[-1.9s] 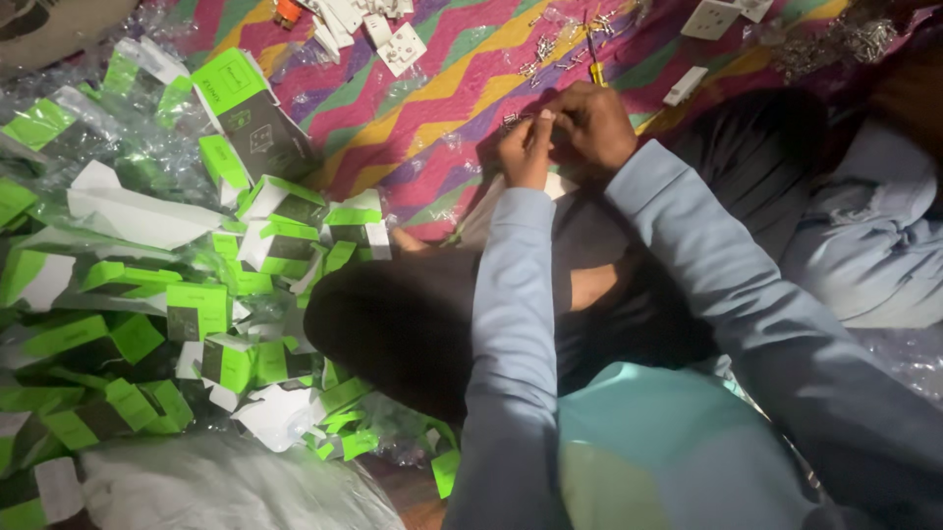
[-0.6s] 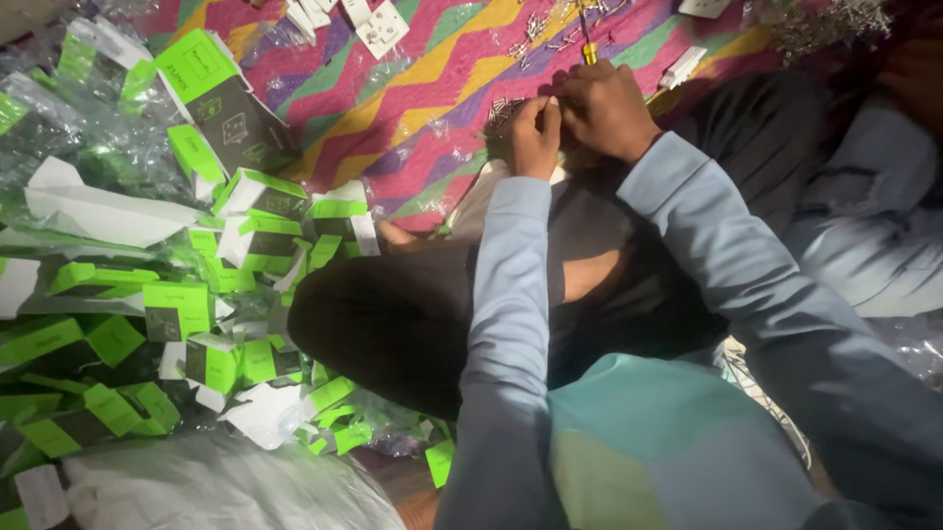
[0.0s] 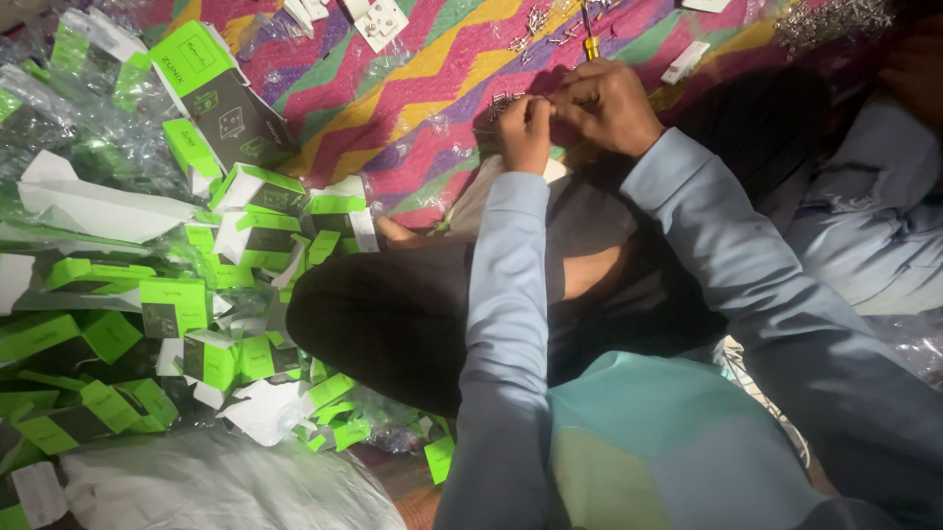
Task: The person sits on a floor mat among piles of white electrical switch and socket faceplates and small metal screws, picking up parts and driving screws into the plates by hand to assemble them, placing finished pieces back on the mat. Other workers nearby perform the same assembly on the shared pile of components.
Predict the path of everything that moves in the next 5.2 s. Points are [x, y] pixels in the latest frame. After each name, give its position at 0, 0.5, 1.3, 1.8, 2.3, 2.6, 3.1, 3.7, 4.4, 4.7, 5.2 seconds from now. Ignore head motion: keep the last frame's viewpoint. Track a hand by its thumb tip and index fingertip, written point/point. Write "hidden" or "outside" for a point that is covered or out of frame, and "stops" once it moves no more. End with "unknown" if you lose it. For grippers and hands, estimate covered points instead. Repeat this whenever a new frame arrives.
small metal screw: [550, 97] [549, 92] [522, 98] hidden hidden hidden hidden hidden hidden hidden hidden
left hand: [546, 89]/[553, 99] [547, 82]/[556, 93] [528, 91]/[521, 86] [550, 92]/[546, 85] [555, 106]/[556, 93] [557, 104]/[559, 92] [555, 106]/[558, 92] [556, 97]/[554, 93] [528, 95]/[520, 103] [534, 97]/[534, 85] [540, 96]/[538, 94]
right hand: [560, 110]/[558, 98] [558, 101]/[557, 90] [559, 42]/[565, 32] [555, 88]/[554, 88] [569, 107]/[567, 94] [576, 101]/[573, 87] [576, 96]/[573, 85] [571, 88]/[570, 76] [571, 44]/[567, 40] [553, 96]/[554, 89] [544, 104]/[544, 93]

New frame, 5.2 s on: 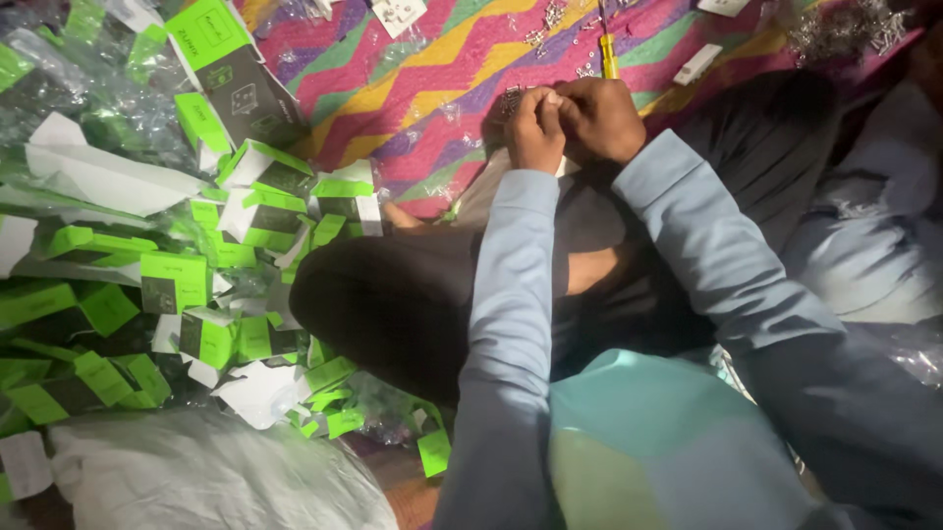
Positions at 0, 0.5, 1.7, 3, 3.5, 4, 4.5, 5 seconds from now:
small metal screw: [556, 94] [553, 91] [546, 76] [545, 82] [539, 87] [542, 82] hidden hidden
left hand: [552, 93]/[550, 92] [548, 92]/[549, 96] [542, 67]/[549, 71] [540, 78]/[538, 74] [531, 79]/[533, 90] [537, 78]/[538, 81] [519, 80]/[516, 86] [509, 95]/[500, 97]
right hand: [556, 101]/[556, 90] [563, 89]/[568, 95] [543, 70]/[548, 80] [541, 82]/[540, 77] [538, 95]/[537, 93] [539, 88]/[540, 86] [555, 69]/[558, 64] [537, 34]/[536, 12]

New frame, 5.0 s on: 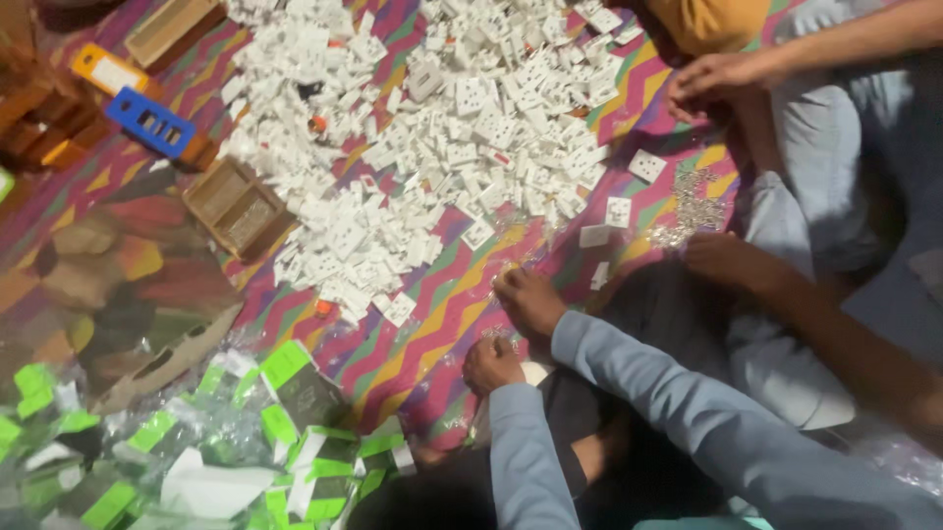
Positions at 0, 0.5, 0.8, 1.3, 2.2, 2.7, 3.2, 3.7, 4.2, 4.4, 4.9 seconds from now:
small metal screw: hidden hidden hidden [497, 312] [512, 327] [514, 325] [514, 320] hidden hidden hidden hidden
left hand: [499, 337]/[493, 340] [504, 335]/[500, 339] [506, 335]/[502, 339] [505, 321]/[499, 315] [520, 331]/[516, 324] [518, 328]/[516, 319] [514, 322]/[512, 325] [502, 342]/[498, 349] [505, 333]/[503, 339] [510, 330]/[504, 330] [506, 321]/[509, 317]
right hand: [497, 298]/[492, 287] [487, 301]/[480, 285] [487, 303]/[481, 295] [487, 307]/[484, 307] [518, 332]/[510, 317] [512, 328]/[502, 320] [511, 314]/[512, 311] [492, 306]/[488, 296] [486, 304]/[485, 302] [487, 301]/[488, 300] [493, 317]/[495, 321]

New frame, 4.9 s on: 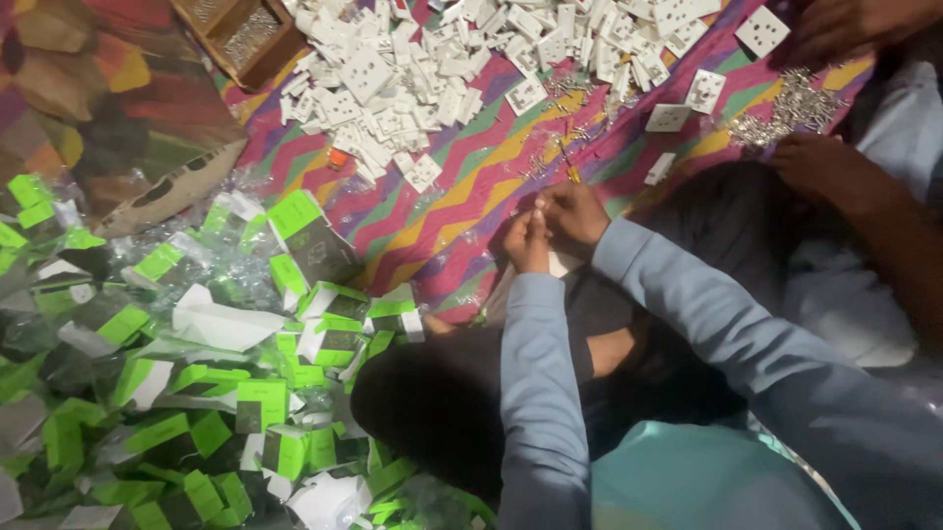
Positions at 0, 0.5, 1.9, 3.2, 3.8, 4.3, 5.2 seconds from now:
small metal screw: hidden hidden hidden hidden [536, 209] [552, 208] [557, 221]
left hand: [539, 203]/[542, 200] [556, 214]/[554, 210] [546, 211]/[561, 220] [544, 210]/[537, 212] [534, 201]/[542, 197] [553, 200]/[557, 199] [554, 222]/[556, 218]
right hand: [528, 196]/[528, 201] [556, 213]/[563, 208] [551, 218]/[553, 213] [541, 169]/[543, 162] [532, 210]/[530, 210] [543, 205]/[546, 207] [564, 221]/[562, 214]

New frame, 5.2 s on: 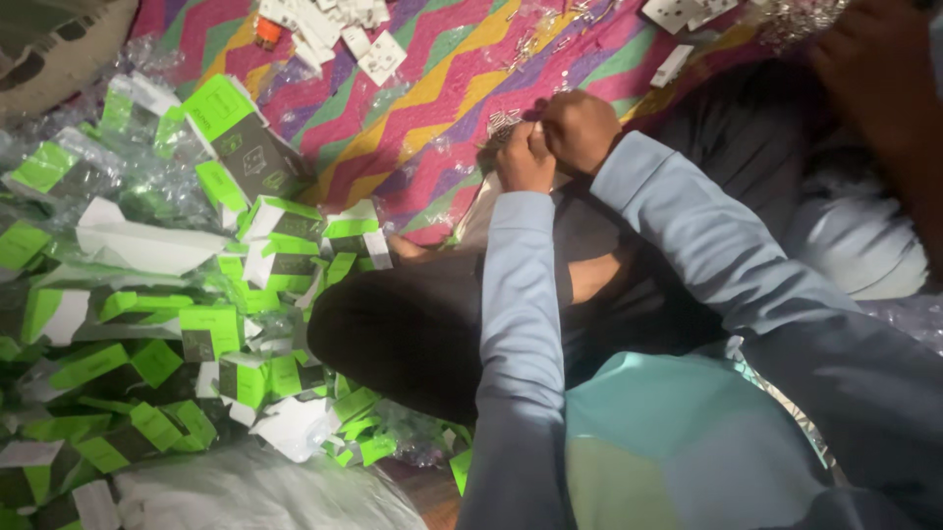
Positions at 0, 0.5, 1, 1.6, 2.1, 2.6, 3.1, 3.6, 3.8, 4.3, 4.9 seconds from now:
small metal screw: [539, 124] [524, 116] [516, 120] [510, 119] [507, 119] [490, 125] [495, 122] [489, 120] stops
left hand: [536, 125]/[538, 120] [533, 122]/[537, 118] [514, 107]/[531, 126] [506, 109]/[524, 122] [502, 119]/[500, 114] [482, 120]/[494, 131] [489, 122]/[489, 122] [482, 119]/[493, 131] [480, 118]/[490, 130] stops
right hand: [548, 124]/[546, 115] [534, 116]/[541, 119] [520, 117]/[525, 123] [517, 122]/[520, 125] [510, 113]/[507, 112] [503, 122]/[504, 128] [500, 117]/[501, 119] [498, 119]/[506, 129] stops

